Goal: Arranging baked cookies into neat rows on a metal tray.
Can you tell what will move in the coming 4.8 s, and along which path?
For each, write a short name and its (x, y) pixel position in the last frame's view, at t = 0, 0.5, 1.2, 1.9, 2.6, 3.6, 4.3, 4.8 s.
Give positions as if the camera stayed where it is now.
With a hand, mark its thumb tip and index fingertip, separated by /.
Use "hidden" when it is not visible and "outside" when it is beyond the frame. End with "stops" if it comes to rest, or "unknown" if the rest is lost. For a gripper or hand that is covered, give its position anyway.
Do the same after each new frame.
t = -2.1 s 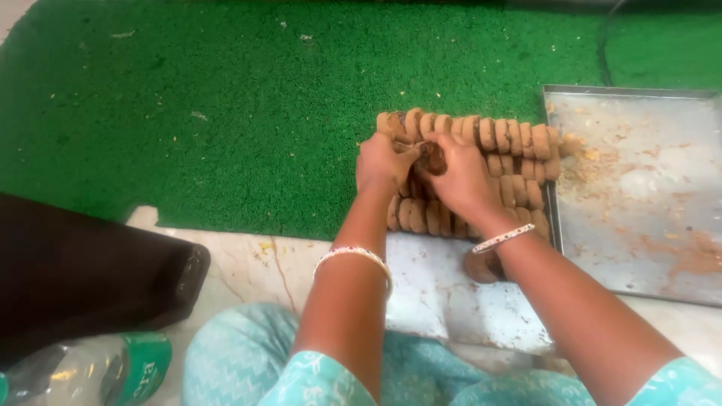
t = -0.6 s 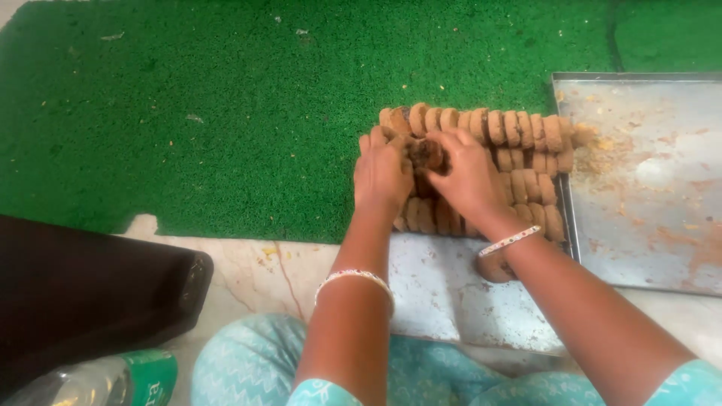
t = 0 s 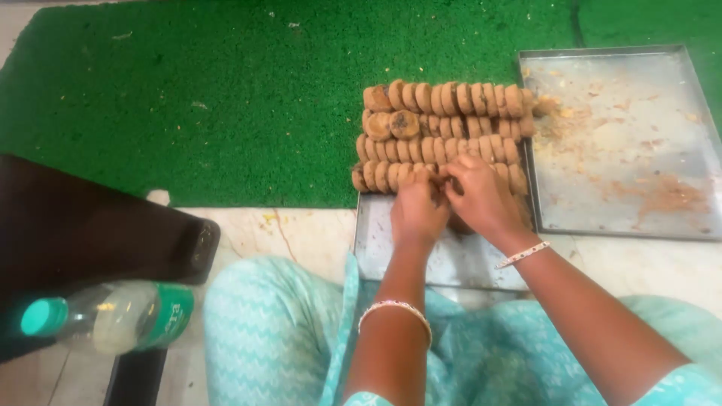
round brown cookie: hidden (460, 216) (457, 220) (441, 160) (425, 121) (422, 114) stops
left hand: (443, 194)/(435, 180) (456, 220)/(448, 215) (467, 219)/(453, 219) (434, 146)/(424, 140) (401, 114)/(398, 93) (399, 117)/(395, 90) (472, 217)/(467, 190) (481, 214)/(461, 186)
right hand: (447, 184)/(447, 175) (469, 227)/(464, 212) (482, 228)/(450, 210) (438, 176)/(431, 137) (420, 122)/(420, 88) (427, 117)/(426, 80) (483, 195)/(479, 183) (494, 214)/(477, 180)

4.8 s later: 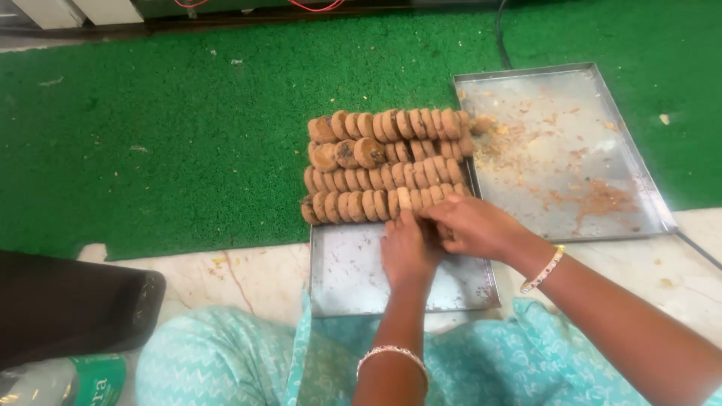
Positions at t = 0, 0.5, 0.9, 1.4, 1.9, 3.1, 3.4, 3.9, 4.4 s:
round cookie with orange face: (432, 233) (417, 234) (400, 181) (389, 161) (389, 163) (394, 166) (398, 168) (389, 162) (389, 162)
left hand: (436, 247)/(413, 222) (425, 259)/(407, 221) (404, 201)/(391, 165) (378, 177)/(368, 142) (378, 178)/(375, 143) (369, 167)/(377, 153) (371, 175)/(378, 155) (386, 223)/(395, 207) (400, 222)/(398, 205)
right hand: (446, 248)/(426, 216) (438, 259)/(413, 210) (411, 206)/(399, 165) (404, 174)/(390, 138) (397, 181)/(384, 150) (405, 182)/(390, 148) (400, 191)/(397, 154) (420, 222)/(410, 199) (431, 223)/(408, 197)

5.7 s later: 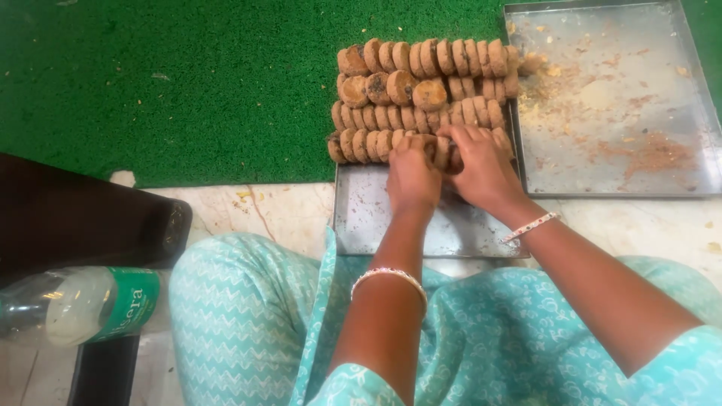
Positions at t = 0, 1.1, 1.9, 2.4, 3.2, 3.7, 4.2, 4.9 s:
round cookie with chocolate-covered face: hidden hidden hidden (503, 179) (493, 151) (456, 89) (442, 50) (448, 60)
left hand: (430, 156)/(424, 144) (410, 172)/(408, 123) (437, 177)/(419, 121) (460, 212)/(462, 162) (483, 171)/(468, 152) (445, 88)/(433, 85) (392, 68)/(408, 19) (409, 72)/(403, 32)
right hand: (448, 171)/(443, 134) (445, 167)/(444, 126) (447, 169)/(446, 126) (487, 211)/(493, 156) (480, 180)/(487, 144) (457, 112)/(448, 71) (424, 68)/(438, 33) (423, 79)/(444, 34)

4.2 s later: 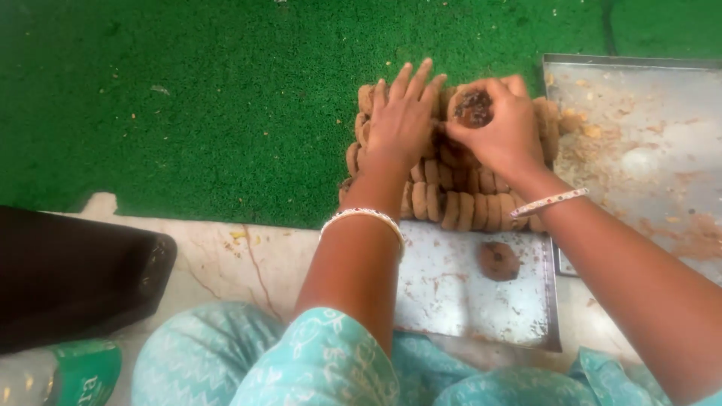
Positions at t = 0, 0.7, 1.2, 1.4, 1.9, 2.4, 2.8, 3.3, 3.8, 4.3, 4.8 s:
round cookie with chocolate-covered face: (472, 108) (478, 123) (444, 136) (442, 134) (460, 134) (455, 150) (455, 149) (461, 143) (450, 146) (470, 148) (469, 143)
left hand: (415, 116)/(438, 70) (432, 124)/(432, 82) (414, 150)/(420, 111) (401, 145)/(421, 109) (380, 150)/(382, 124) (407, 163)/(411, 112) (404, 152)/(412, 110) (373, 151)/(384, 91) (381, 162)/(376, 118) (389, 155)/(378, 100) (430, 170)/(415, 122)
right hand: (450, 125)/(470, 92) (448, 137)/(476, 95) (432, 144)/(440, 111) (430, 135)/(442, 115) (453, 115)/(473, 109) (446, 151)/(460, 127) (447, 162)/(462, 133) (443, 147)/(464, 125) (428, 148)/(459, 131) (445, 159)/(467, 138) (471, 150)/(488, 138)

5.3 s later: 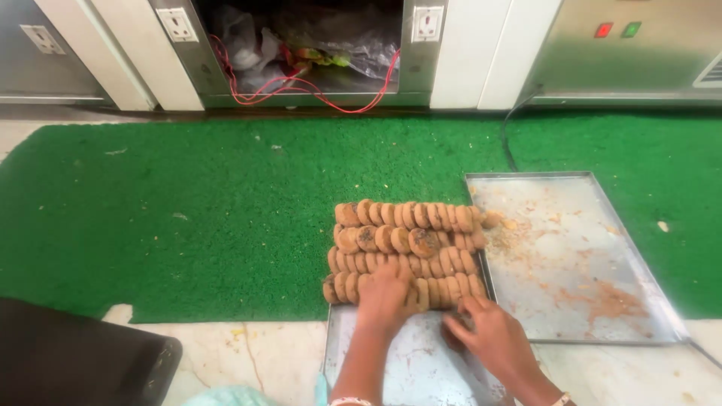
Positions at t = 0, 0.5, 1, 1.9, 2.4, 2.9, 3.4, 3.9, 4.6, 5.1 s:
round brown chocolate-chip cookie: (456, 330) (457, 317) (458, 235) (442, 226) (433, 226) hidden hidden hidden hidden hidden
left hand: (418, 307)/(404, 263) (433, 307)/(447, 297) (414, 260)/(422, 230) (414, 249)/(398, 201) (395, 244)/(374, 204) (389, 235)/(363, 204) (371, 229)/(354, 206) (361, 228)/(355, 201) (374, 227)/(367, 201) (378, 224)/(350, 201)
right hand: (448, 321)/(464, 314) (456, 326)/(466, 307) (449, 242)/(458, 227) (437, 231)/(445, 225) (426, 227)/(446, 212) (380, 206)/(386, 195) (374, 221)/(366, 204) (371, 215)/(366, 200) (389, 215)/(390, 203) (395, 222)/(399, 201)

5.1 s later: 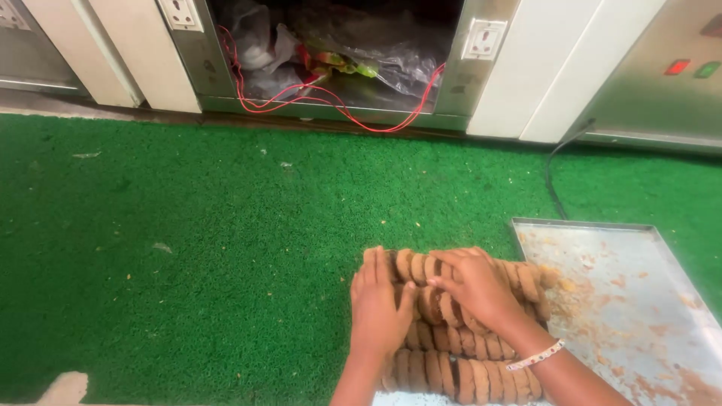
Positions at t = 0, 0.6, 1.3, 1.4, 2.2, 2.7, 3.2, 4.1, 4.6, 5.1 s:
round cookie with dark-speckled face: hidden hidden hidden hidden (396, 300) (396, 300) (396, 300) (405, 301) (410, 301) (415, 307)
round cookie with golden face: (387, 300) (387, 300) (387, 300) (387, 300) (387, 300) (387, 300) (387, 300) (387, 300) (387, 300) (383, 315)
left hand: (408, 283)/(374, 248) (439, 303)/(412, 251) (461, 316)/(430, 259) (462, 314)/(430, 259) (480, 296)/(468, 255) (476, 281)/(471, 243) (504, 298)/(495, 250) (412, 280)/(413, 258) (370, 315)/(362, 301) (393, 318)/(375, 303)
right hand: (430, 281)/(433, 253) (447, 284)/(447, 245) (456, 290)/(451, 247) (458, 288)/(458, 245) (486, 286)/(477, 255) (510, 267)/(500, 257) (540, 300)/(513, 259) (497, 345)/(504, 309) (426, 344)/(422, 298) (419, 335)/(409, 293)

